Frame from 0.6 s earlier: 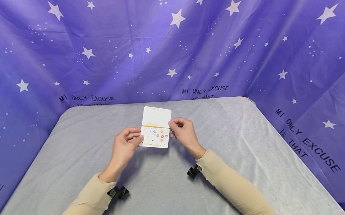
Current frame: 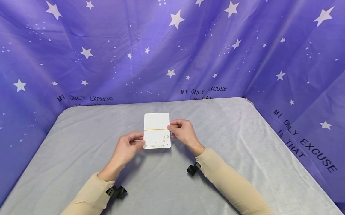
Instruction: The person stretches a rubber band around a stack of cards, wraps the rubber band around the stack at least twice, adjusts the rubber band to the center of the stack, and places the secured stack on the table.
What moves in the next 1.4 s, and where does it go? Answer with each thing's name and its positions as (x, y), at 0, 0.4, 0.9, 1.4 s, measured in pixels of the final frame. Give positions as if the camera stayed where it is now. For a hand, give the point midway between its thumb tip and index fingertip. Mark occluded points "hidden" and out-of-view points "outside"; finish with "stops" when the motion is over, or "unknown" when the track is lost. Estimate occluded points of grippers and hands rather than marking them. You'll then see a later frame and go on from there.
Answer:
rubber-banded stack of white cards: (157, 131) (157, 133) (158, 138) (158, 139)
left hand: (146, 139) (147, 141) (148, 145) (148, 146)
right hand: (170, 127) (170, 131) (169, 136) (169, 137)

